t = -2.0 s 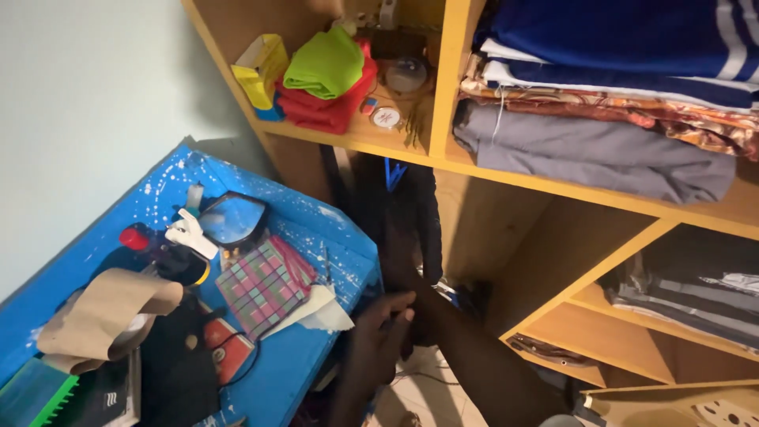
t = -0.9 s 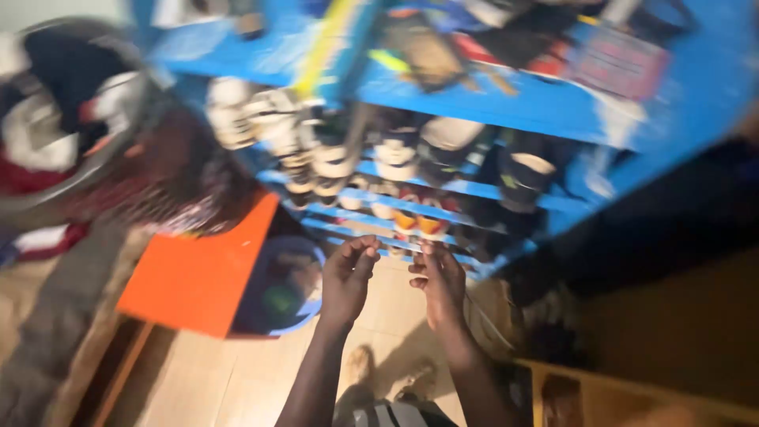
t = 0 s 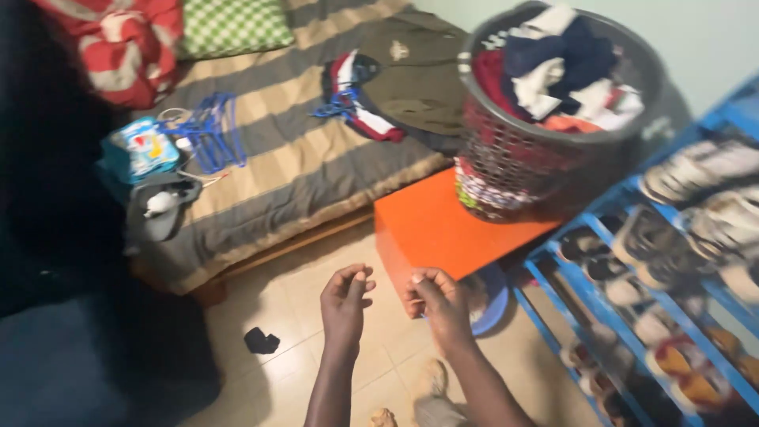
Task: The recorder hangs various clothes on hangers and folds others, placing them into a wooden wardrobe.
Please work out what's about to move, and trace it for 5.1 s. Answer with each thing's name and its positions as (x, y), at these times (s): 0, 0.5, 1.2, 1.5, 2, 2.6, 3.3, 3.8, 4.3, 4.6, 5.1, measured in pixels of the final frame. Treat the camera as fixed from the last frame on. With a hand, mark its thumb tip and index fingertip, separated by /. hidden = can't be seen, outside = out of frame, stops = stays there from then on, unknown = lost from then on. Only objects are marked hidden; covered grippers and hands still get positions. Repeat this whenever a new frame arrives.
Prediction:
olive jacket with chest emblem on a hanger: (415, 74) (415, 74) (415, 74) (415, 74) (415, 74) (415, 74) (414, 50) outside (308, 43) (304, 58) (328, 106)
left hand: (362, 275)/(364, 269) (298, 184)/(299, 181) (311, 85)/(316, 87) (300, 72)/(305, 75) (273, 51)/(277, 55) (276, 41)/(279, 46) (280, 50)/(284, 54) (311, 29)/(307, 24) (288, 33)/(272, 11) (295, 39)/(286, 25) (339, 108)/(348, 68)
right hand: (418, 279)/(414, 277) (320, 174)/(313, 178) (329, 87)/(325, 92) (321, 76)/(318, 83) (309, 74)/(310, 79) (324, 88)/(335, 77) (335, 79)/(337, 79) outside (288, 30)/(288, 10) (281, 69)/(291, 53) (314, 112)/(327, 103)

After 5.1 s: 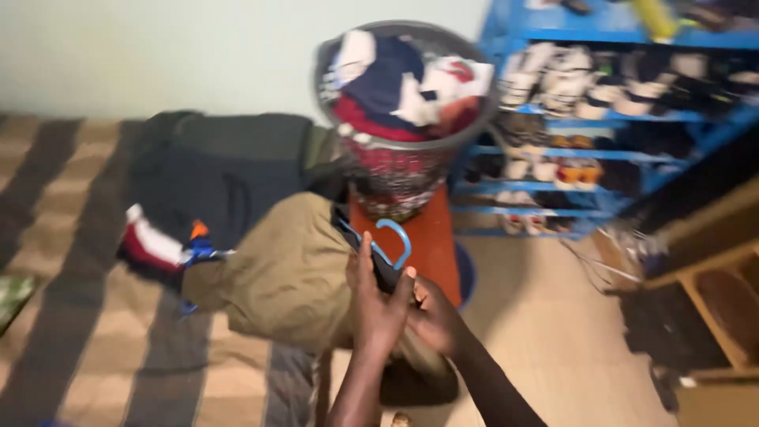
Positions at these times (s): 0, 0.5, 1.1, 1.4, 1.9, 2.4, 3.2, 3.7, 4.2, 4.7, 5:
olive jacket with chest emblem on a hanger: (314, 285) (531, 324) (680, 326) (737, 324) outside outside outside outside outside outside outside
left hand: (412, 275)/(361, 235) (579, 318)/(561, 272) (753, 361)/(732, 330) outside outside outside outside outside outside outside outside
right hand: (389, 307)/(380, 284) (587, 327)/(584, 304) (739, 329)/(752, 315) outside outside outside outside outside outside outside outside

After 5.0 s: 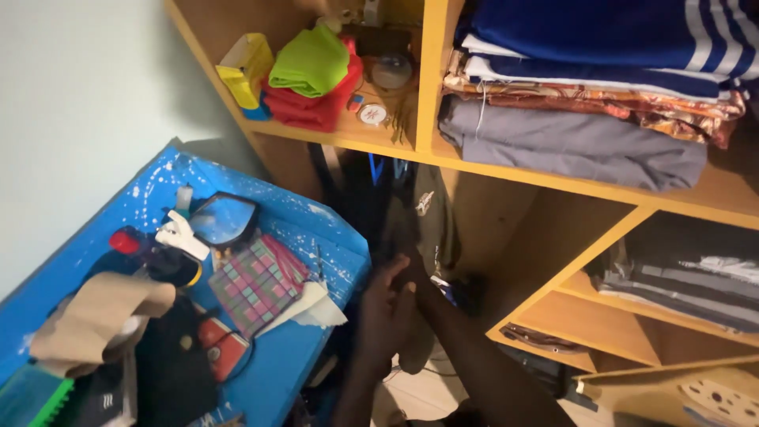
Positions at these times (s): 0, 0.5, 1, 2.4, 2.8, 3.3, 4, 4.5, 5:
olive jacket with chest emblem on a hanger: (421, 249) (398, 230) stops
left hand: (411, 287)/(406, 262) (412, 338)/(397, 320) outside unknown
right hand: (390, 258)/(409, 230) (409, 291)/(408, 265) outside unknown

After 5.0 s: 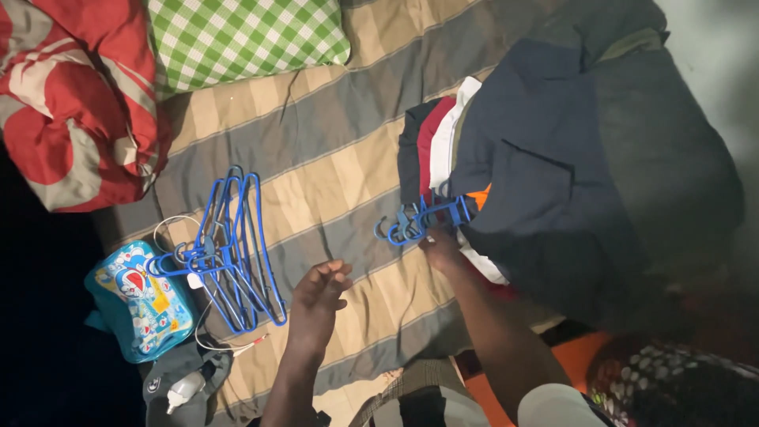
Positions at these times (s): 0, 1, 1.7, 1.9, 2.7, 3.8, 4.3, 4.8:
empty blue plastic hanger: (251, 251) (251, 251) (261, 221) (240, 208) (273, 220) outside outside outside
left hand: (340, 276)/(341, 266) (288, 311)/(291, 303) (295, 283)/(291, 281) (269, 264)/(276, 260) (274, 340)/(277, 325) outside outside outside
right hand: (420, 238)/(423, 228) (338, 285)/(350, 268) (283, 303)/(297, 291) (293, 297)/(304, 289) (268, 314)/(296, 278) outside outside outside

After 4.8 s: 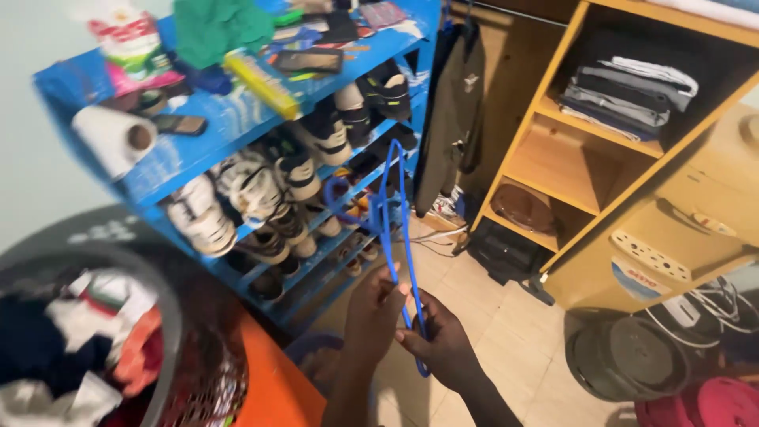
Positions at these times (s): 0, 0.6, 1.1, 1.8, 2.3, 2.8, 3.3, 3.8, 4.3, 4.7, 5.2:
empty blue plastic hanger: (394, 237) (499, 129) (493, 112) (495, 55) (461, 46) (467, 40) (448, 54) (443, 57) (447, 69) (447, 69) hidden
left hand: (405, 289)/(403, 271) (461, 150)/(449, 138) (484, 112)/(471, 97) (443, 104)/(442, 99) (434, 107)/(444, 108) (452, 81)/(459, 86) (450, 96)/(443, 84) (449, 106)/(439, 98) (438, 134)/(436, 125) (403, 149)/(396, 151) (326, 250)/(322, 249)
right hand: (401, 333)/(407, 292) (506, 221)/(512, 189) (496, 178)/(495, 172) (480, 87)/(473, 99) (441, 79)/(442, 84) (450, 68)/(470, 50) (449, 53)/(460, 35) (441, 53)/(457, 40) (457, 89)/(458, 85) (419, 120)/(412, 126) (343, 192)/(343, 201)

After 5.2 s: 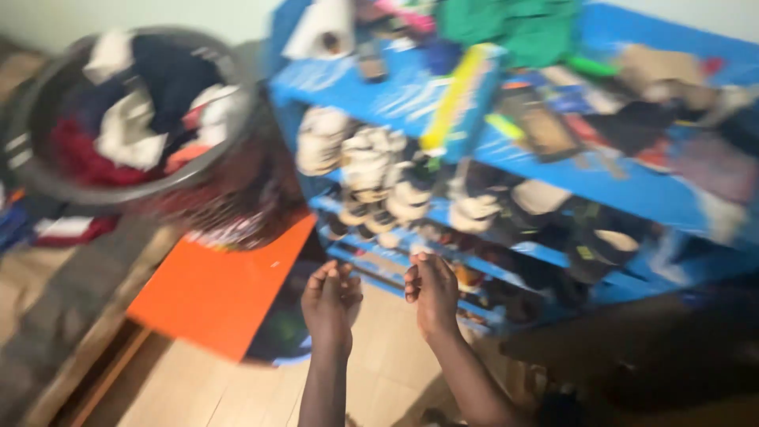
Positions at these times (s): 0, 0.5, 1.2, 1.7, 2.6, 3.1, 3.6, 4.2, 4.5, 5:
dark navy jacket with orange lining on a hanger: hidden (83, 153) (83, 153) (83, 153) (83, 153) (83, 153) outside outside outside outside
left hand: (333, 271)/(336, 265) (81, 421)/(84, 410) outside outside outside outside outside outside outside outside
right hand: (423, 256)/(414, 262) (174, 340)/(176, 344) outside outside (5, 268)/(21, 262) outside/(11, 245) outside outside outside outside

